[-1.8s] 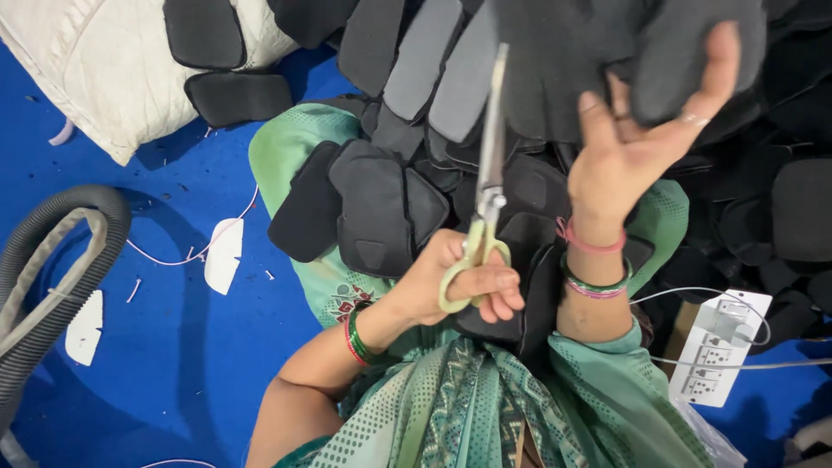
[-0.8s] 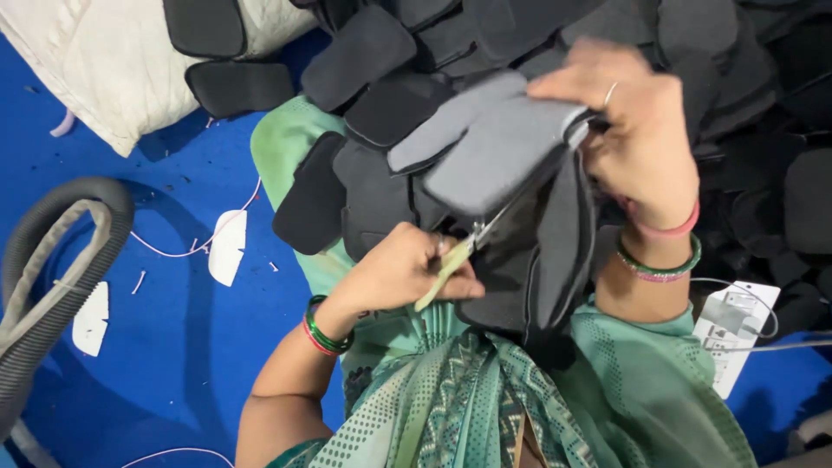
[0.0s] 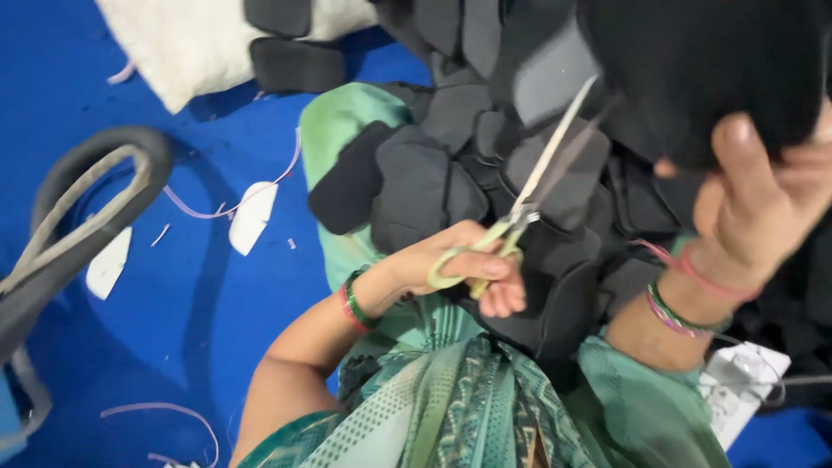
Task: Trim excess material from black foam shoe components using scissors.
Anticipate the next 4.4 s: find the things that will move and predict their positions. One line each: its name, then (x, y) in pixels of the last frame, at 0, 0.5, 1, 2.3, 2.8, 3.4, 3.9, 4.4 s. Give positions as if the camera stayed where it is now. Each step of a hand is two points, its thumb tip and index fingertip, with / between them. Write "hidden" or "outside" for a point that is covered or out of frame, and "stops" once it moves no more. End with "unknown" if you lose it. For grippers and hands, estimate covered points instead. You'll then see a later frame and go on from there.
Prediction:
scissors with pale yellow handles: (523, 214) (550, 263) (567, 244) (541, 235) (577, 222) (518, 218) (600, 238) (536, 245)
bunch of black and grey foam pieces: hidden hidden hidden (811, 183) (696, 224) (603, 131) outside (599, 192)
left hand: (507, 269)/(513, 294) (512, 326)/(510, 329) (552, 309)/(556, 309) (520, 293)/(522, 310) (561, 289)/(556, 297) (508, 250)/(488, 238) (572, 292)/(567, 317) (531, 290)/(529, 295)

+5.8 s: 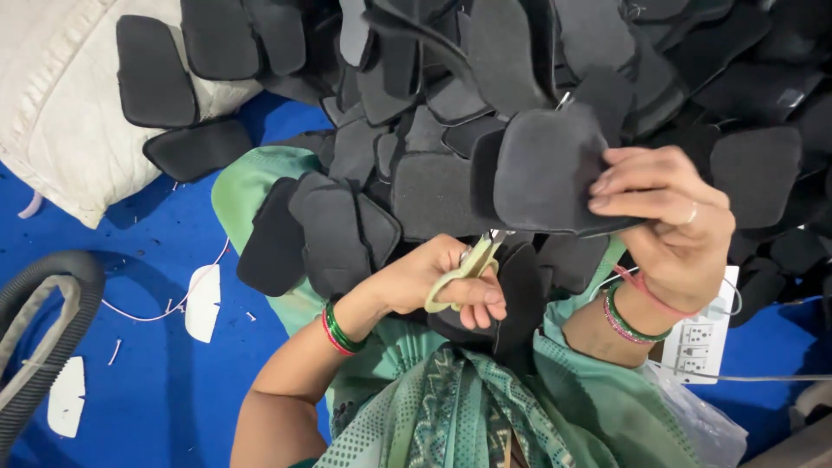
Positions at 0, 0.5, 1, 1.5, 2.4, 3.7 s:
scissors with pale yellow handles: (494, 237) (468, 275) (460, 234) (516, 234) (488, 240) (313, 185)
bunch of black and grey foam pieces: (553, 169) (541, 198) (659, 94) (709, 100) (627, 101) hidden
left hand: (491, 296)/(495, 303) (488, 304)/(490, 310) (480, 297)/(484, 298) (486, 294)/(494, 320) (483, 306)/(490, 320) (373, 218)/(390, 213)
right hand: (618, 214)/(623, 195) (596, 208)/(645, 71) (682, 150)/(689, 144) (727, 160)/(741, 102) (574, 178)/(570, 120) (398, 154)/(397, 59)

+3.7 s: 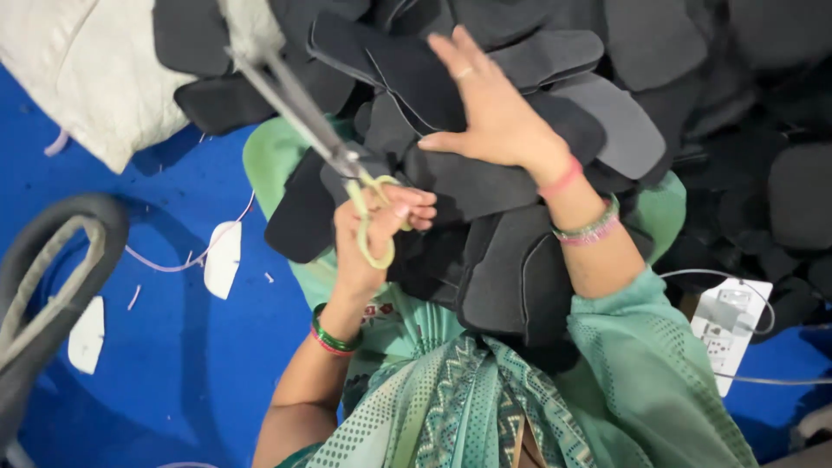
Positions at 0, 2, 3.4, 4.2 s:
scissors with pale yellow handles: (346, 164) (418, 185) (452, 212) (476, 230)
bunch of black and grey foam pieces: hidden (547, 185) (588, 49) (591, 202)
left hand: (404, 202)/(421, 198) (440, 254)/(426, 264) (456, 281)/(475, 288) (476, 285)/(479, 290)
right hand: (433, 137)/(442, 35) (534, 151)/(526, 126) (609, 89)/(637, 39) (630, 109)/(638, 58)

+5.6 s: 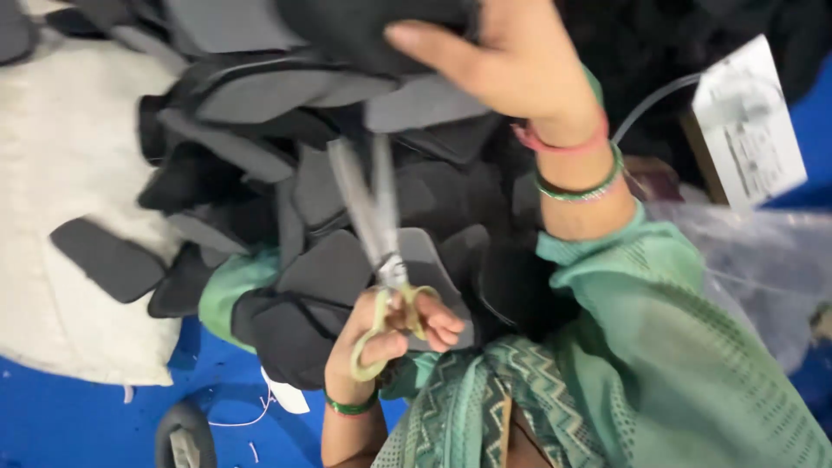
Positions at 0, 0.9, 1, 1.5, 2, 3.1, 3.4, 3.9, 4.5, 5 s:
scissors with pale yellow handles: (390, 270) (367, 271) (300, 264) (388, 258) (380, 236) (262, 321) (303, 294) (356, 269) (369, 298) (387, 293)
bunch of black and grey foam pieces: (370, 29) (341, 107) (386, 48) (405, 20) (387, 113) hidden hidden hidden hidden hidden
bunch of black and grey foam pieces: hidden hidden hidden hidden hidden (244, 147) (278, 105) (366, 62) (277, 200) (270, 223)
left hand: (391, 340)/(438, 314) (425, 326)/(437, 323) (392, 305)/(404, 301) (384, 320)/(430, 334) (423, 286)/(433, 285) (330, 314)/(326, 300) (323, 312)/(296, 316) (368, 354)/(393, 322) (392, 370)/(395, 348) (409, 351)/(407, 333)
right hand: (412, 46)/outside (377, 189)/(348, 150) (383, 145)/(368, 100) (438, 51)/(419, 22) (402, 135)/(379, 118) (315, 169)/(283, 75) (315, 127)/(285, 58) (409, 25)/(427, 18) (354, 169)/(286, 135) (327, 178)/(252, 168)

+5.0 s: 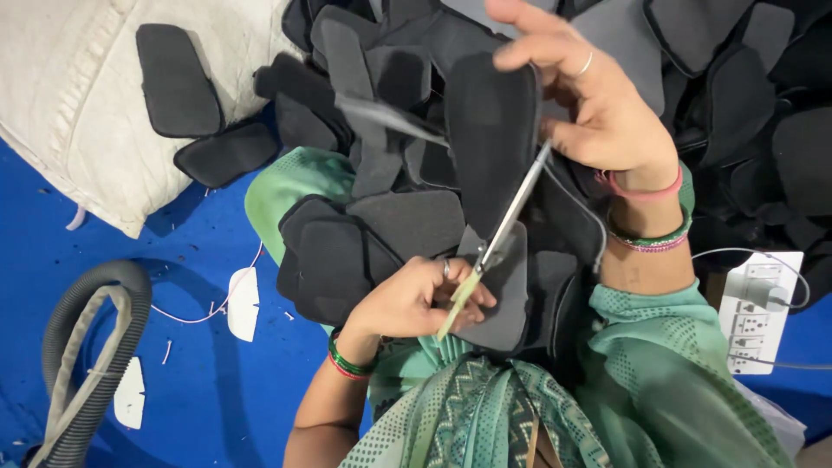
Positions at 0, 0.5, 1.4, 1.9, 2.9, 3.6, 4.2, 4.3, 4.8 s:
scissors with pale yellow handles: (484, 257) (495, 246) (470, 226) (521, 212) (509, 217) (480, 225) (523, 215) (527, 225) (508, 230)
bunch of black and grey foam pieces: (494, 130) (681, 49) (541, 146) (685, 71) (666, 59) (543, 81) hidden hidden hidden
black foam shoe piece: hidden hidden hidden hidden hidden hidden (612, 190) (651, 205) (654, 193)
left hand: (475, 318)/(479, 302) (455, 315)/(489, 308) (479, 298)/(480, 284) (489, 293)/(511, 281) (461, 289)/(497, 282) (478, 290)/(481, 282) (475, 289)/(508, 280) (478, 297)/(507, 286) (454, 301)/(492, 300)
right hand: (546, 126)/(519, 75) (771, 42)/(787, 57) (572, 127)/(578, 75) (712, 104)/(749, 67) (780, 56)/(795, 43) (593, 88)/(608, 56) (770, 20)/(785, 58) (775, 19)/(781, 56) (738, 14)/(738, 37)

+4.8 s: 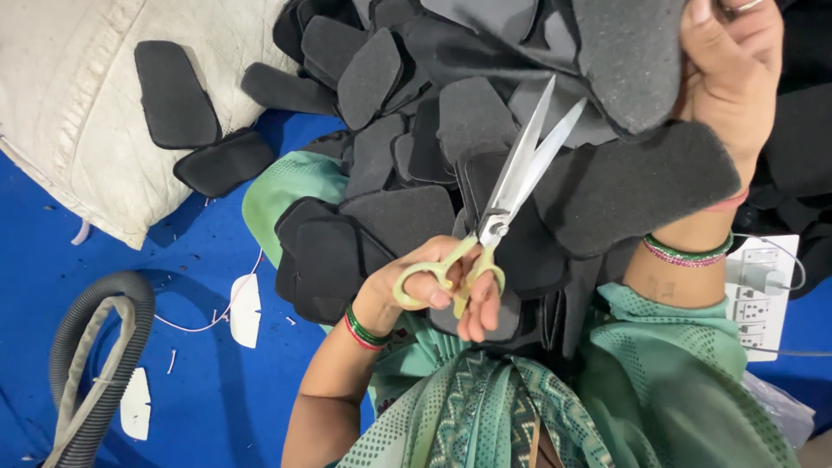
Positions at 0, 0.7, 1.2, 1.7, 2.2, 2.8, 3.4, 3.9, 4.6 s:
scissors with pale yellow handles: (493, 227) (479, 237) (482, 220) (478, 221) (471, 193) (246, 295) (240, 296) (229, 279) hidden
dark grey foam pieces: (630, 58) (634, 64) (599, 67) (590, 49) (604, 70) (554, 52) hidden hidden hidden
black foam shoe piece: (640, 186) (642, 191) (615, 212) (614, 174) (610, 178) (572, 159) hidden hidden hidden
heap of black foam pieces: (449, 208) (449, 208) (449, 208) (449, 208) (449, 208) (433, 209) (352, 132) (328, 145) (286, 137)
left hand: (441, 299)/(481, 298) (424, 307)/(462, 305) (474, 301)/(486, 286) (453, 300)/(488, 284) (479, 271)/(485, 258) (263, 312)/(252, 317) (263, 314)/(249, 322) (275, 302)/(242, 295) (261, 292)/(236, 285)
right hand: (704, 6)/(705, 28) (698, 41)/(719, 18) (567, 134)/(589, 47) (713, 24)/(707, 28) (709, 79)/(734, 37) (500, 302)/(569, 229) (347, 80)/(389, 4) (392, 109)/(386, 73) (358, 132)/(337, 73)

